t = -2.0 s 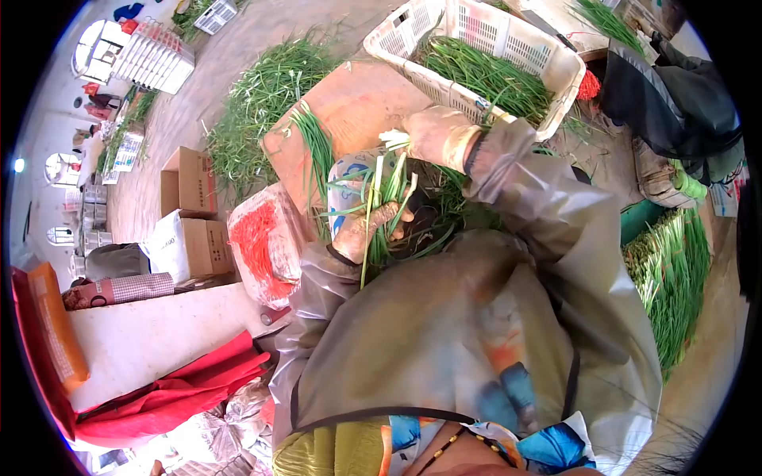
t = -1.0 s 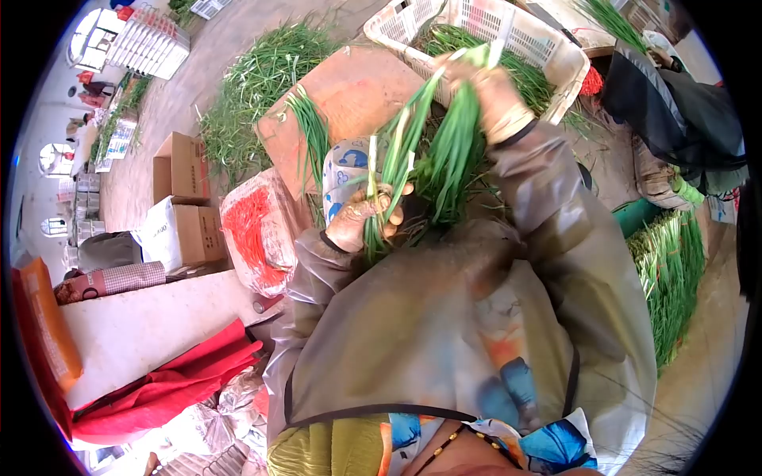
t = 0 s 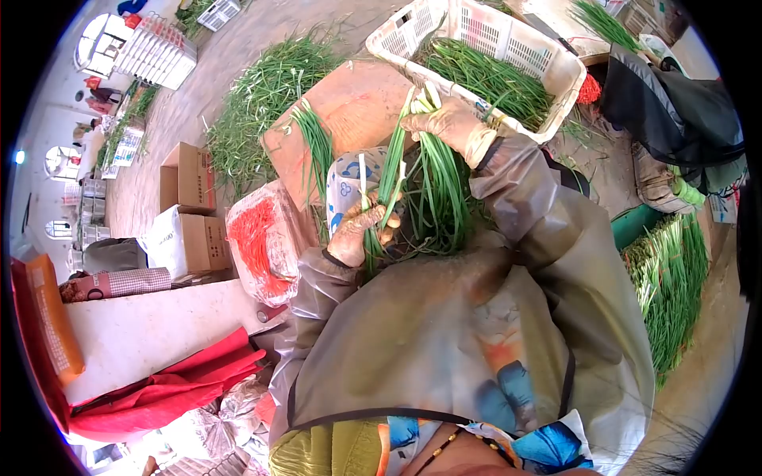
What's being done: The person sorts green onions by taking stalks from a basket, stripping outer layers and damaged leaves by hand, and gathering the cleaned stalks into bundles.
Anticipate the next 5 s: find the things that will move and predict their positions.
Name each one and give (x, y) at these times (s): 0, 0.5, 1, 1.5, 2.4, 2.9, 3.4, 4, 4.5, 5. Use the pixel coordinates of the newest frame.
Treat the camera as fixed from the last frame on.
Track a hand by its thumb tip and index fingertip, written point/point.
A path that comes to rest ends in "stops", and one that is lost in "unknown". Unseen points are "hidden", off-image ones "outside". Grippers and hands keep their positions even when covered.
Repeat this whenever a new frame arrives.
bunch of cleaned green onions: (438, 167) (454, 168) (452, 169) (510, 105) (468, 152) (492, 98) (462, 138) (478, 134) (541, 41) (422, 153)
left hand: (383, 211)/(393, 197) (384, 186)/(390, 179) (385, 184)/(390, 176) (375, 189)/(376, 182) (401, 183)/(400, 162) (393, 116)/(388, 99) (439, 112)/(445, 107) (403, 124)/(408, 117) (406, 183)/(405, 163) (426, 115)/(428, 80)
right hand: (405, 125)/(408, 118) (428, 134)/(425, 129) (418, 139)/(411, 126) (525, 50)/(512, 41) (447, 106)/(446, 99) (471, 45)/(463, 35) (443, 104)/(442, 94) (447, 89)/(440, 72) outside (388, 88)/(380, 71)

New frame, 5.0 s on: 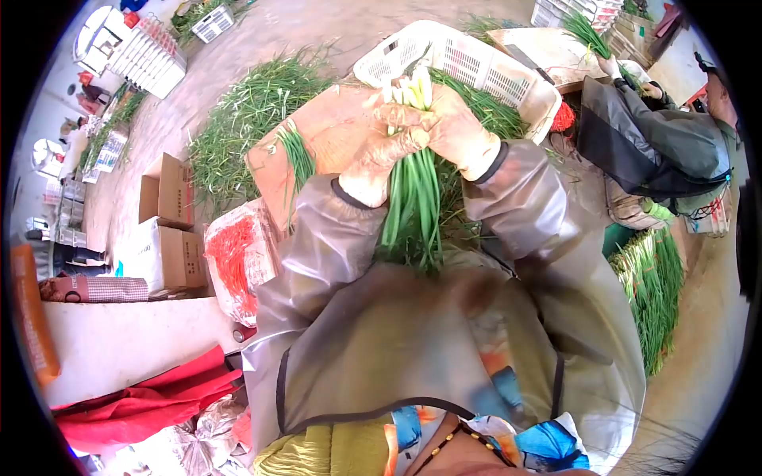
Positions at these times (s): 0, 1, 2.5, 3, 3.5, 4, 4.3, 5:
bunch of cleaned green onions: (413, 173) (393, 148) (367, 197) (358, 193) (299, 133) (268, 197) (317, 156) (304, 162)
left hand: (420, 138)/(421, 107) (446, 215)/(459, 210) (411, 240)/(420, 239) (414, 236)/(422, 232) (314, 116)/(310, 104) (256, 164)/(254, 161) (315, 136)/(315, 135) (317, 128)/(304, 120)
right hand: (386, 112)/(379, 96) (479, 133)/(471, 128) (481, 115)/(476, 117) (473, 191)/(473, 189) (342, 190)/(344, 161) (348, 176)/(340, 168) (357, 153)/(351, 147) (569, 227)/(572, 219)

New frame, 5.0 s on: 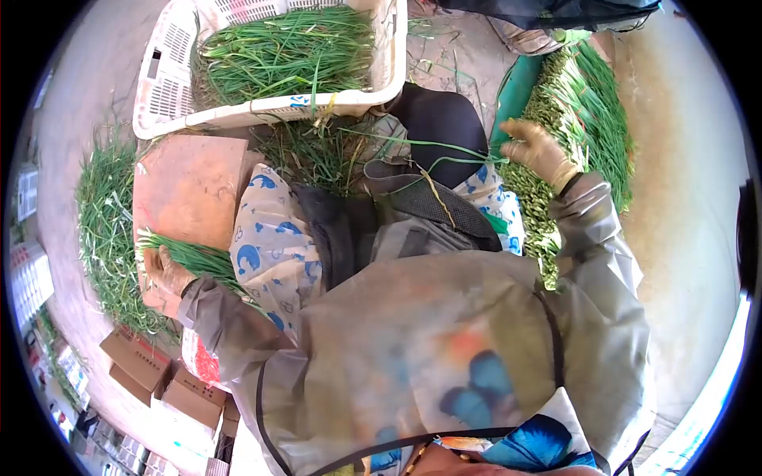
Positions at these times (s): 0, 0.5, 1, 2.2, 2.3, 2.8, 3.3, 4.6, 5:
single green onion: (458, 152) (406, 197) (316, 187) (389, 201) (331, 167) (221, 105) (214, 102) (196, 131) (246, 182)
large handful of green onions: hidden hidden hidden hidden hidden hidden hidden (303, 31) (314, 175)
left hand: (162, 248)/(145, 253) (423, 208)/(402, 144) (343, 199)/(351, 184) (371, 216)/(388, 189) (335, 188)/(334, 168) (228, 112)/(239, 104) (220, 107)/(231, 101) (211, 139)/(216, 126) (276, 219)/(241, 138)
right hand: (506, 147)/(504, 130) (428, 195)/(419, 181) (436, 142)/(441, 137) (449, 25)/(449, 25) (452, 30)/(453, 31) (332, 43)/(334, 42) (347, 107)/(348, 105) (377, 13)/(367, 5) (394, 124)/(372, 107)

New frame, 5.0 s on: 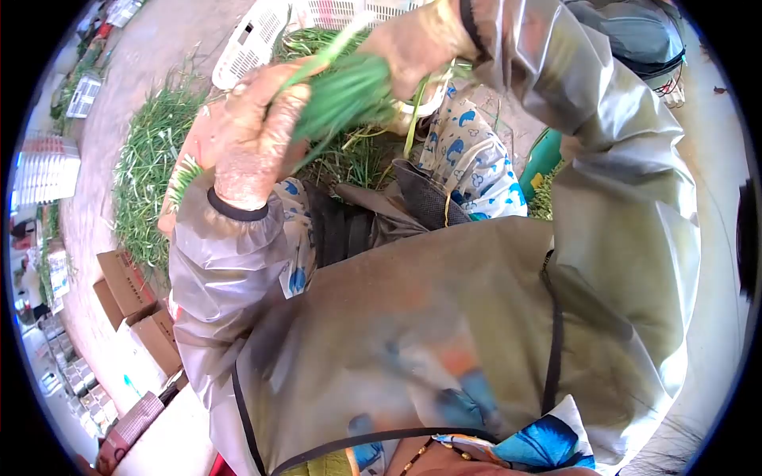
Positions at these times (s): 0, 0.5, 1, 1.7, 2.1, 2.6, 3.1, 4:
large handful of green onions: (343, 95) (314, 287) (311, 260) (295, 253) (265, 272) (289, 269) (304, 269) (275, 265)
bunch of peeled green onions: hidden hidden hidden hidden (360, 188) (359, 227) (388, 180) (361, 207)
left hand: (314, 91)/(313, 52) (326, 327)/(337, 257) (324, 275)/(333, 232) (295, 264)/(316, 240) (261, 286)/(274, 241) (281, 280)/(300, 234) (299, 286)/(319, 233) (272, 275)/(290, 229)
right hand: (402, 87)/(393, 79) (362, 145)/(341, 145) (326, 204)/(324, 204) (323, 271)/(309, 263) (350, 140)/(339, 137) (314, 208)/(330, 216) (344, 136)/(342, 136) (306, 162)/(311, 167)

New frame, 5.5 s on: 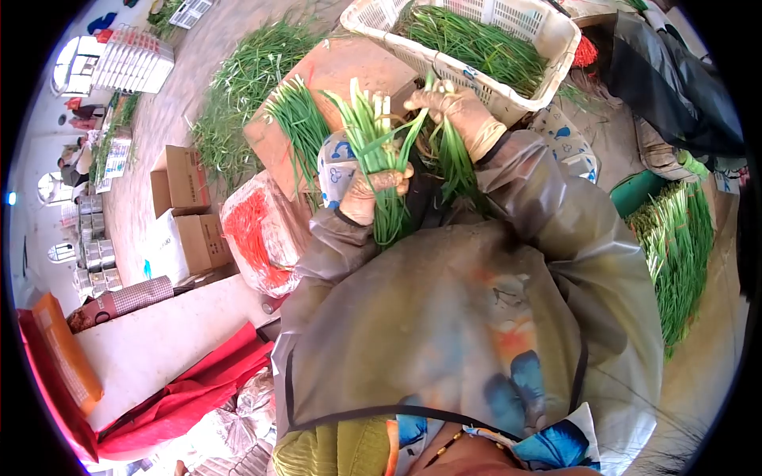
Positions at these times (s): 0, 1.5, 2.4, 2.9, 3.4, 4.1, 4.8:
large handful of green onions: (381, 164) (376, 171) (378, 183) (374, 160) (378, 160) (378, 156) (358, 172)
bunch of peeled green onions: (452, 149) (446, 166) (450, 153) (430, 164) (427, 168) (424, 175) (440, 167)
left hand: (398, 178)/(401, 150) (383, 175)/(384, 158) (379, 200)/(402, 188) (381, 165)/(381, 147) (388, 159)/(392, 142) (393, 161)/(391, 154) (362, 167)/(370, 155)
right hand: (413, 96)/(412, 100) (403, 143)/(402, 143) (425, 135)/(431, 122) (391, 128)/(391, 122) (389, 136)/(387, 124) (399, 147)/(397, 136) (430, 126)/(429, 118)

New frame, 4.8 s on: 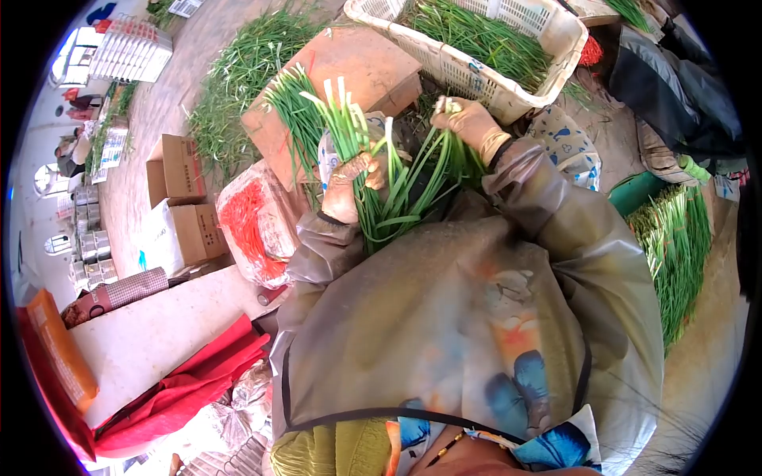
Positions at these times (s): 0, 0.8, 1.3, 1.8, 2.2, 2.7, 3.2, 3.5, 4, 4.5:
large handful of green onions: (360, 164) (349, 161) (379, 146) (376, 147) (327, 164) (374, 154) (388, 155) (385, 149) (383, 148) (379, 154)
bunch of peeled green onions: (443, 161) (481, 113) (449, 158) (450, 155) (486, 123) (456, 155) (448, 156) (445, 162) (442, 170) (442, 176)
left hand: (364, 158)/(373, 146) (362, 153)/(361, 137) (398, 158)/(393, 142) (399, 161)/(394, 140) (348, 160)/(341, 140) (374, 150)/(393, 138) (398, 145)/(406, 130) (391, 135)/(393, 122) (393, 133)/(383, 115) (384, 139)/(377, 127)
right hand: (434, 119)/(433, 110) (510, 41)/(494, 41) (406, 118)/(401, 110) (415, 115)/(409, 110) (484, 50)/(479, 49) (413, 99)/(409, 95) (406, 110)/(404, 111) (402, 125)/(401, 124) (397, 145)/(399, 132) (399, 155)/(405, 139)

